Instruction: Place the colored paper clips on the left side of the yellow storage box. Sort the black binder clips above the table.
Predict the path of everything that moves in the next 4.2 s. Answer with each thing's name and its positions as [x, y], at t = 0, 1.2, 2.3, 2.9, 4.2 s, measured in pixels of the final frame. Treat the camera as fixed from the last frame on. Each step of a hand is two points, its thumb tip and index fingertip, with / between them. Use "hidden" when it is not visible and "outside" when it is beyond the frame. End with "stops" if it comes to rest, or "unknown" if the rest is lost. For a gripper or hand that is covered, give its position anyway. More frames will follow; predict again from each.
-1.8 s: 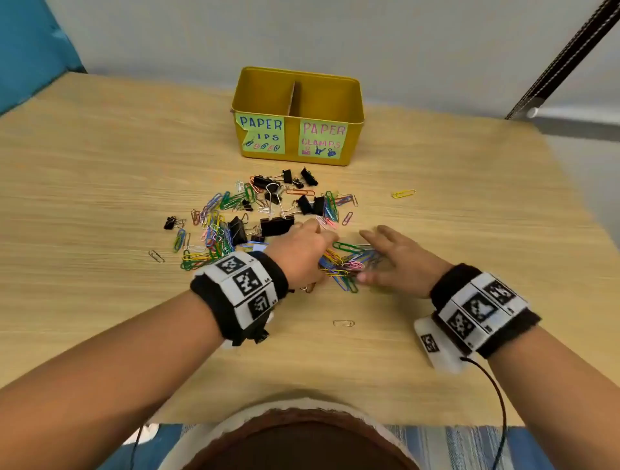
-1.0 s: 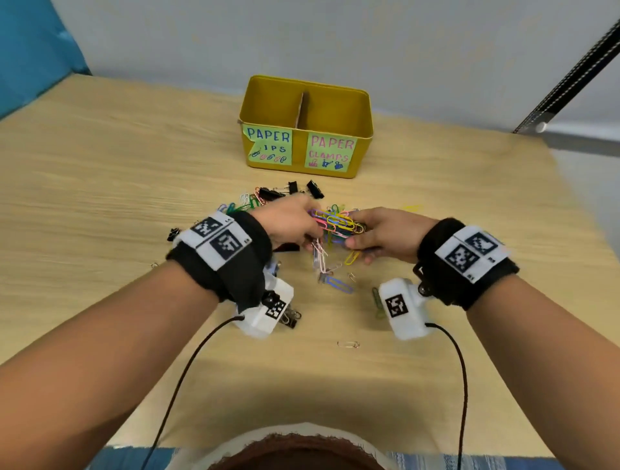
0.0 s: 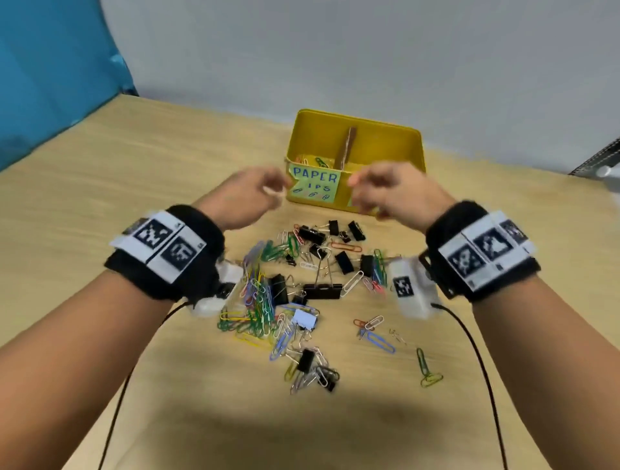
large black binder clip: [323, 291] [317, 285] [230, 231] [227, 231] [202, 232]
medium black binder clip: [278, 289] [235, 233] [197, 226] stops
left hand: [282, 195]/[295, 178] [237, 214]/[233, 214] [240, 286]/[262, 264] [237, 270]/[244, 236] [210, 292]/[205, 233]
right hand: [353, 190]/[342, 183] [299, 283]/[319, 267] [305, 251]/[288, 249] [323, 248]/[321, 245] [307, 252]/[276, 230]

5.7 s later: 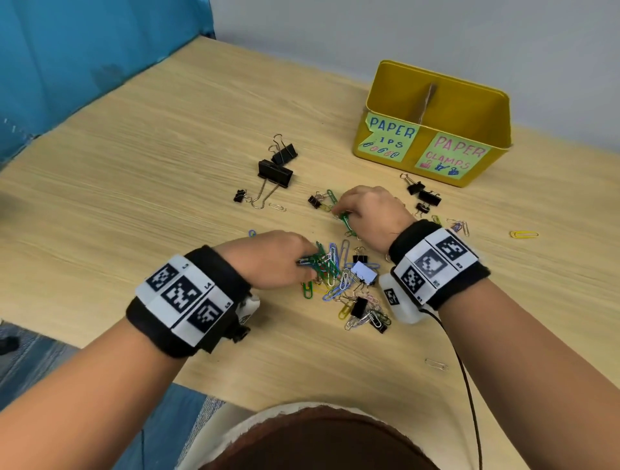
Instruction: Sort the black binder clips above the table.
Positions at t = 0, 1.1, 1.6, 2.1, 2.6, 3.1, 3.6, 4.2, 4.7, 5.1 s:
light blue binder clip: [363, 272] [363, 272] [363, 272] [363, 272] [361, 264] [337, 197] stops
small black binder clip: [331, 227] [331, 227] [338, 197] [327, 181] stops
pile of colored paper clips: [325, 267] [315, 267] [315, 267] [325, 269] [331, 279] [313, 286] [313, 286] [313, 286] [318, 285] [335, 295]
left hand: [316, 271]/[319, 246] [304, 244]/[313, 221] [311, 225]/[343, 193] [318, 259]/[320, 225] [326, 292]/[338, 252] [331, 266]/[344, 222] [339, 261]/[345, 239] [250, 227]/[249, 195] [311, 286]/[307, 242] [375, 250]/[386, 225]
right hand: [354, 213]/[330, 208] [375, 221]/[347, 219] [375, 224]/[346, 198] [369, 219]/[341, 194] [358, 271]/[362, 253] [364, 277]/[376, 258] [376, 196]/[358, 193] [319, 228]/[296, 213] [347, 268]/[317, 260] [438, 228]/[432, 235]

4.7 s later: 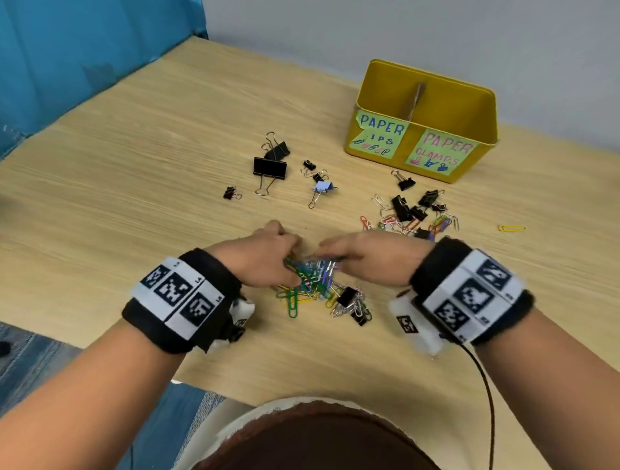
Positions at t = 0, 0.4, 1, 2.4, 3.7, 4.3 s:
medium black binder clip: hidden hidden [421, 239] [421, 239] hidden [382, 232]
medium black binder clip: hidden [430, 198] [428, 192] [442, 184] [447, 187] [447, 187]
medium black binder clip: [401, 207] [401, 207] [389, 195] [366, 176] stops
pile of colored paper clips: [310, 278] [336, 293] stops
left hand: [303, 281]/[300, 239] [366, 244]/[377, 220] [377, 231]/[398, 192] [373, 250]/[379, 242] [373, 216]/[379, 189] [388, 234]/[376, 226]
right hand: [338, 262]/[309, 255] [427, 222]/[422, 229] [440, 209]/[422, 197] [435, 204]/[429, 210] [411, 214]/[412, 205] [418, 208]/[395, 207]

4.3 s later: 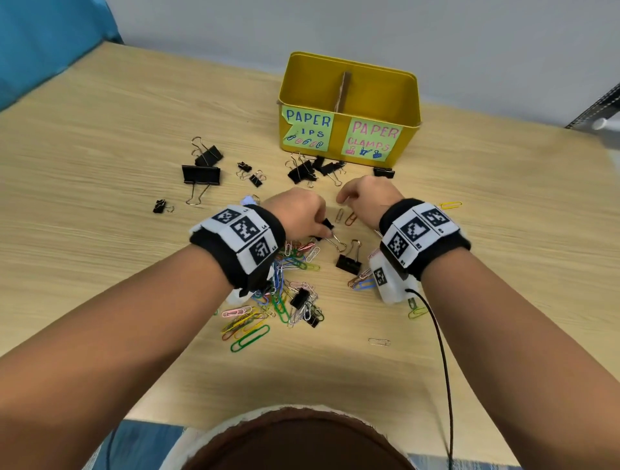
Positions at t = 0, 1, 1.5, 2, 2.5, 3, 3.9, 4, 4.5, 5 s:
medium black binder clip: [349, 264] [340, 260] [331, 215] [331, 229] [340, 200] [334, 201] stops
medium black binder clip: [326, 226] [276, 184] stops
small black binder clip: [300, 298] [300, 298] [300, 298] [300, 298] [300, 298] [301, 295] [324, 257] [326, 256] [296, 198] [296, 198]
small black binder clip: [314, 318] [314, 318] [314, 318] [314, 318] [314, 318] [314, 318] [314, 318] [314, 318] [321, 320] [314, 267]
pile of colored paper clips: [266, 298] [266, 298] [266, 298] [266, 298] [266, 298] [270, 314] [258, 329] stops
left hand: [330, 227]/[319, 221] [330, 270]/[341, 247] [346, 248]/[334, 191] [339, 268]/[324, 216] [345, 229]/[341, 197] [278, 309]/[291, 282] [306, 293]/[312, 245] [303, 294]/[302, 256] [293, 310]/[319, 271] [298, 320]/[314, 282]
right hand: [357, 197]/[336, 199] [396, 218]/[367, 216] [411, 215]/[388, 216] [403, 215]/[378, 211] [377, 243]/[371, 240] [295, 300]/[304, 282] [314, 269]/[320, 249] [327, 259]/[327, 251] [317, 312]/[330, 299] [318, 296]/[322, 285]

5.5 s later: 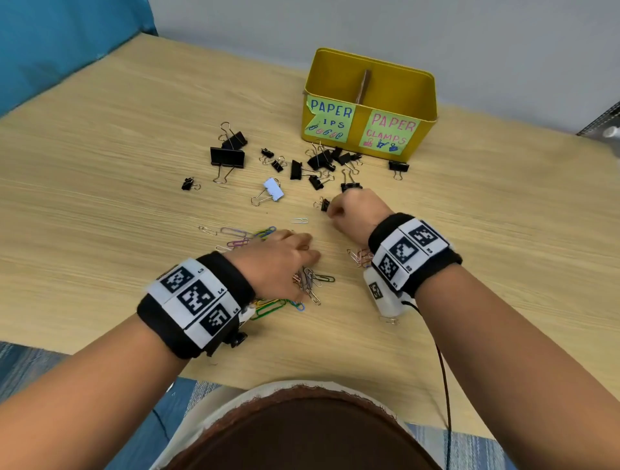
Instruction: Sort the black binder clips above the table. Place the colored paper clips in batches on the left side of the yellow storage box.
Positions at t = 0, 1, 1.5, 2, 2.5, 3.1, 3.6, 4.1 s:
pile of colored paper clips: [286, 293] [275, 277] [314, 278] [318, 269] [327, 270] stops
small bunch of colored paper clips: hidden hidden hidden hidden [325, 249] [357, 26] [334, 94] hidden
left hand: [311, 294]/[323, 250] [254, 267]/[244, 241] [280, 306]/[293, 248] [307, 306]/[309, 245] [297, 251]/[313, 244] [336, 46]/[345, 18] [325, 64]/[338, 37] [306, 234]/[325, 218]
right hand: [335, 212]/[327, 212] [310, 249]/[292, 246] [377, 290]/[380, 248] [308, 295]/[329, 240] [350, 256]/[332, 248] [396, 30]/[381, 1] [355, 66]/[338, 50] [353, 223]/[346, 208]

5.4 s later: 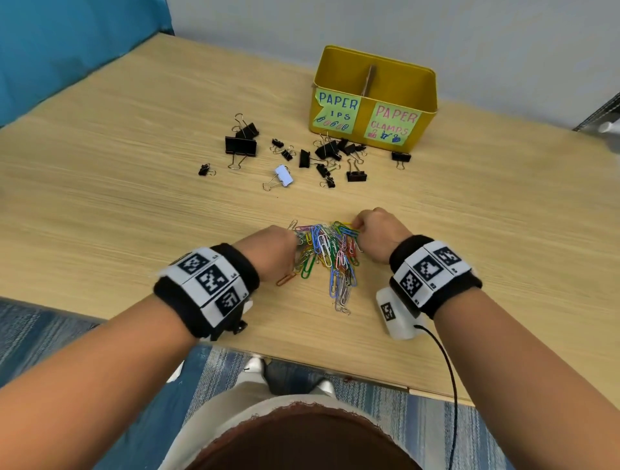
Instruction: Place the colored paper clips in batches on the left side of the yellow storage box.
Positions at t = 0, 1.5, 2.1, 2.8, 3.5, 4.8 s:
small bunch of green and blue paper clips: hidden [363, 93] [343, 85] hidden hidden hidden
left hand: [286, 255]/[287, 260] [341, 116]/[347, 101] [348, 61]/[356, 58] [315, 222]/[336, 221] [317, 266]/[329, 222] [316, 220]/[322, 212]
right hand: [366, 232]/[355, 225] [376, 98]/[377, 81] [356, 52]/[350, 48] [352, 231]/[338, 224] [350, 274]/[357, 232] [356, 225]/[350, 221]

